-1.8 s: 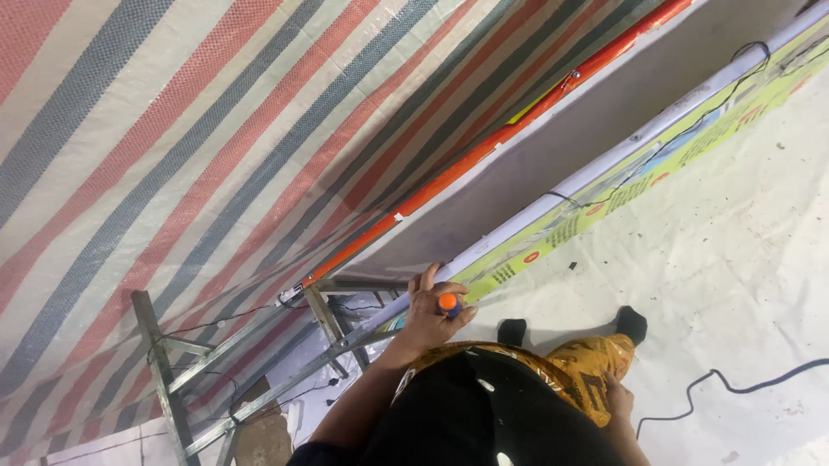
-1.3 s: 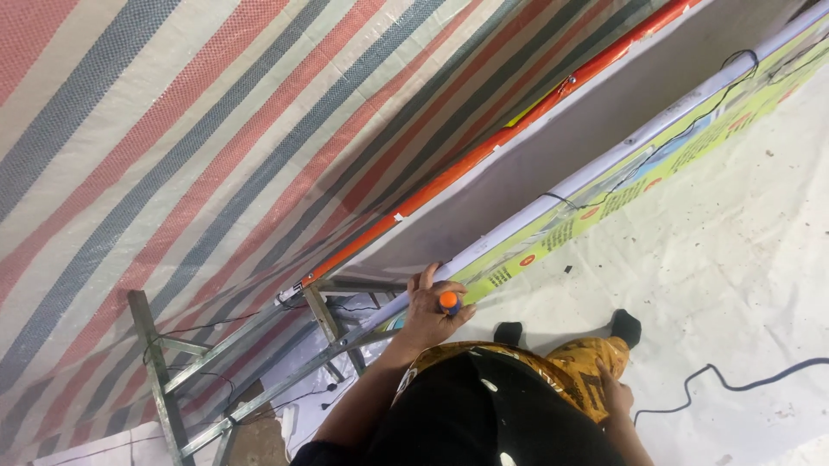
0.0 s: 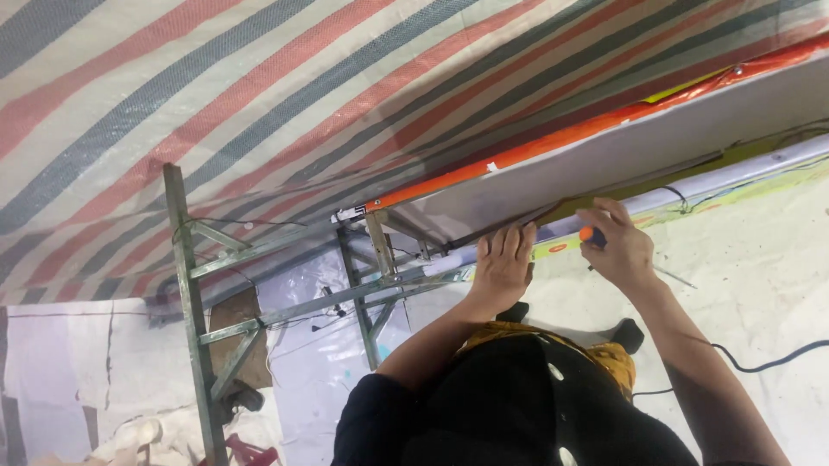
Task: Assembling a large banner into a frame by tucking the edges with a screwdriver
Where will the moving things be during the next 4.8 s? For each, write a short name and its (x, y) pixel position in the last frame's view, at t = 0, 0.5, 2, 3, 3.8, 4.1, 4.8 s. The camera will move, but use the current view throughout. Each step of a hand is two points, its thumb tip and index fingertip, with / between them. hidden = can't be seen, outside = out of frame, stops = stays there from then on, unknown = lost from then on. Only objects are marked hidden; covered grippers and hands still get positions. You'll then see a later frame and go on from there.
screwdriver with orange and blue handle: (609, 245) (602, 238) (603, 231) (512, 263) (510, 259) (512, 258) (517, 258)
left hand: (531, 266)/(531, 225) (526, 247)/(520, 233) (491, 268)/(465, 245) (466, 267)/(458, 255) (474, 274)/(457, 249) (477, 276)/(463, 250) (465, 262)/(461, 255)
right hand: (587, 245)/(584, 215) (584, 240)/(577, 215) (578, 237)/(579, 218) (503, 264)/(493, 247) stops

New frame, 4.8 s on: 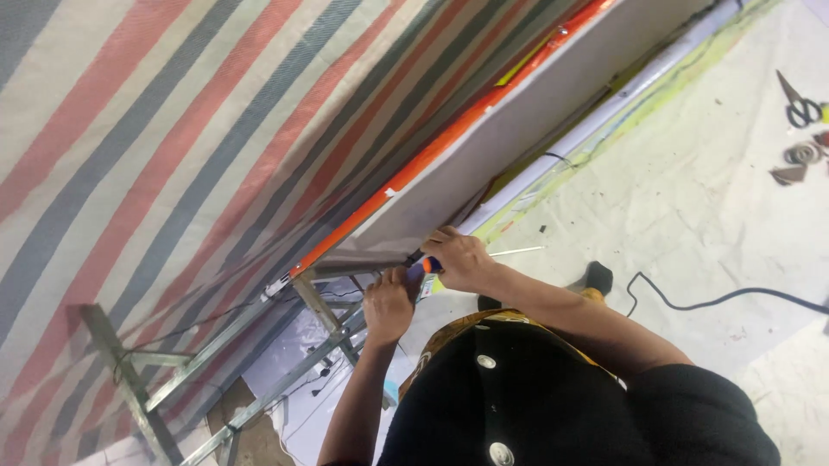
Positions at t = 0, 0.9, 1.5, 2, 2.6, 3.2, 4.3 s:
screwdriver with orange and blue handle: (453, 261) (449, 257) (479, 268) (505, 303) (608, 373) hidden hidden
right hand: (440, 271)/(425, 257) (436, 263)/(425, 252) (458, 274)/(447, 252) (483, 308)/(477, 290) (595, 382)/(589, 381) (631, 417)/(627, 424) (637, 408)/(630, 396)

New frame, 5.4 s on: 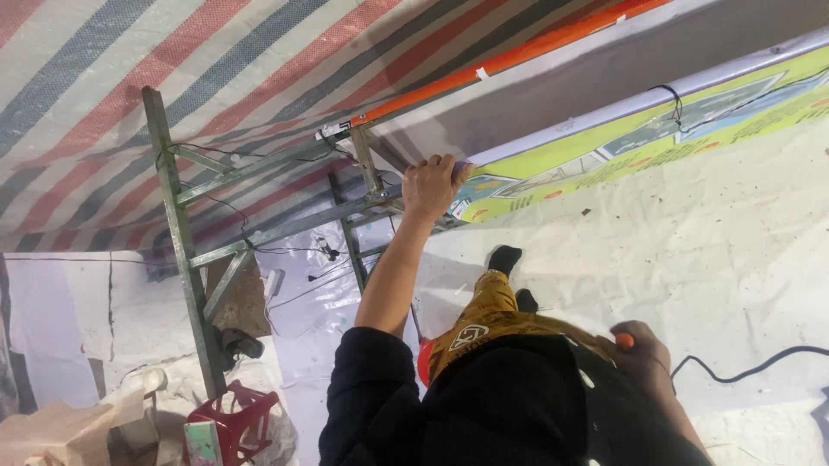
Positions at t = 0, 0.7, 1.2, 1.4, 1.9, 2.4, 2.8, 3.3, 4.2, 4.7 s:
screwdriver with orange and blue handle: (628, 343) (535, 163) (515, 152) (508, 152) (513, 160) (530, 177) (608, 230) (615, 288) (617, 331) (621, 334)
left hand: (471, 168)/(449, 168) (452, 160)/(448, 174) (444, 169)/(435, 176) (458, 170)/(453, 161) (471, 166)/(461, 173) (471, 159)/(457, 171) (470, 153)/(458, 168) (469, 151)/(460, 166) (478, 150)/(489, 133) (501, 146)/(486, 157)
right hand: (601, 343)/(611, 338) (511, 178)/(516, 142) (487, 162)/(502, 147) (483, 162)/(497, 148) (485, 162)/(498, 144) (503, 180)/(516, 146) (578, 225)/(600, 203) (588, 281)/(607, 263) (590, 322)/(610, 305) (594, 323)/(615, 308)

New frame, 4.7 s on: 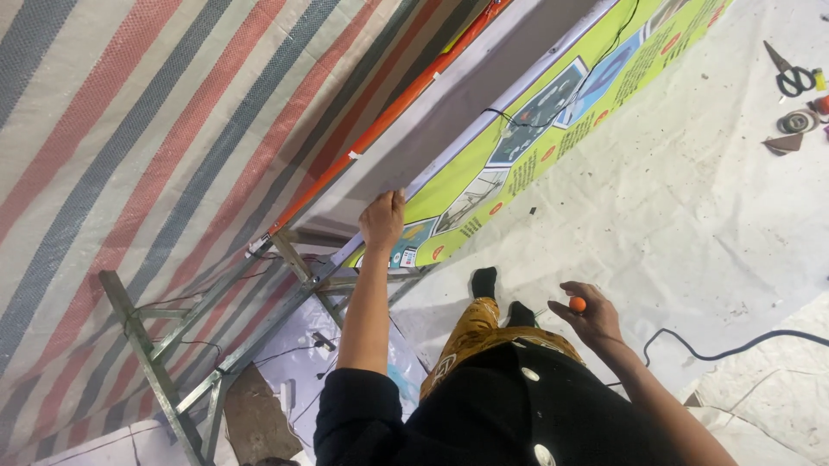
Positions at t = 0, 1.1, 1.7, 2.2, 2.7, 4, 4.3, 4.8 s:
screwdriver with orange and blue handle: (578, 306) (571, 275) (460, 200) (451, 193) (449, 189) (418, 229) (423, 229) (412, 224)
left hand: (402, 191)/(398, 204) (407, 185)/(402, 204) (399, 193)/(400, 202) (378, 211)/(374, 197) (377, 250)/(362, 240) (371, 250)/(367, 247) (370, 252)/(362, 232) (376, 247)/(360, 247)
right hand: (551, 306)/(562, 284) (543, 277)/(556, 259) (446, 211)/(438, 180) (435, 201)/(429, 186) (428, 205)/(420, 190) (404, 235)/(385, 222) (407, 232)/(394, 222) (395, 227)/(388, 224)

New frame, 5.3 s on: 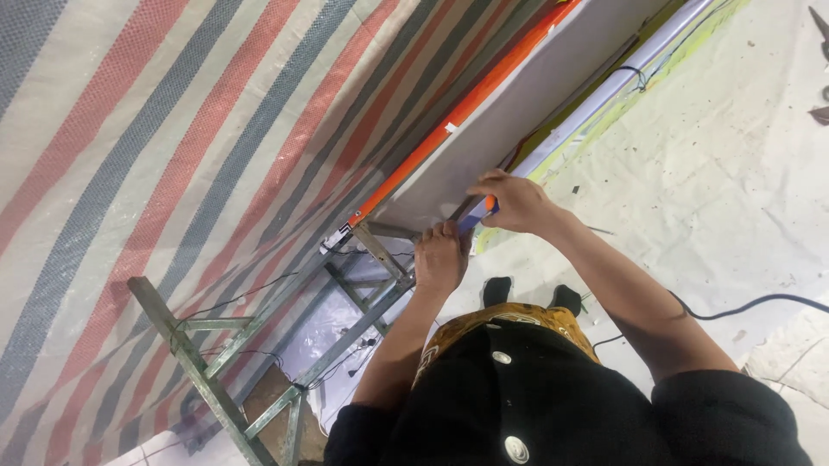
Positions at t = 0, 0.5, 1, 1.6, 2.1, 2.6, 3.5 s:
screwdriver with orange and blue handle: (516, 210) (533, 197) (533, 195) (640, 221) (694, 258) (773, 252) outside
left hand: (469, 237)/(452, 239) (467, 236)/(451, 240) (464, 240)/(452, 241) (467, 238)/(451, 241) (480, 235)/(455, 227) (512, 213)/(486, 183) (543, 118)/(505, 124)
right hand: (485, 221)/(469, 194) (511, 202)/(499, 191) (508, 206)/(489, 185) (606, 210)/(622, 199) (675, 231)/(687, 231) (759, 221)/(760, 233) outside

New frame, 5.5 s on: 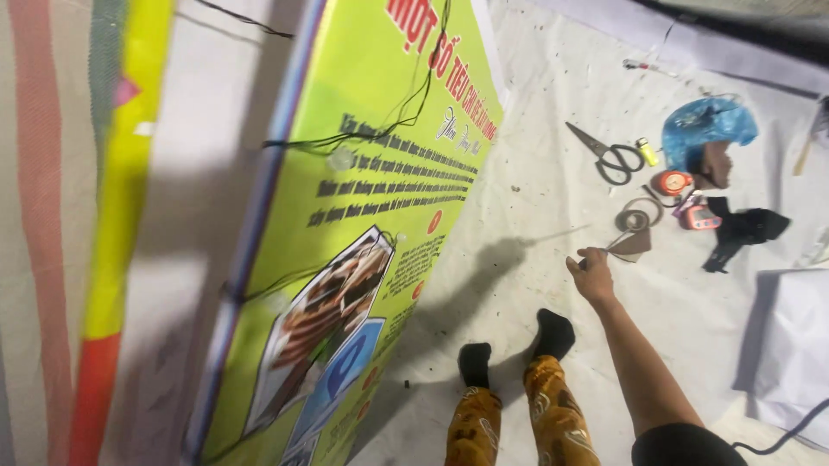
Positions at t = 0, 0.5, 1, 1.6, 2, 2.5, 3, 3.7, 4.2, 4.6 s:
screwdriver with orange and blue handle: (589, 261) (600, 224) (611, 244) (611, 244) hidden hidden hidden hidden hidden hidden
right hand: (569, 258)/(579, 252) (567, 239)/(584, 222) (475, 254)/(475, 235) outside outside/(238, 440) outside/(234, 460) (222, 448)/(188, 439) outside outside outside

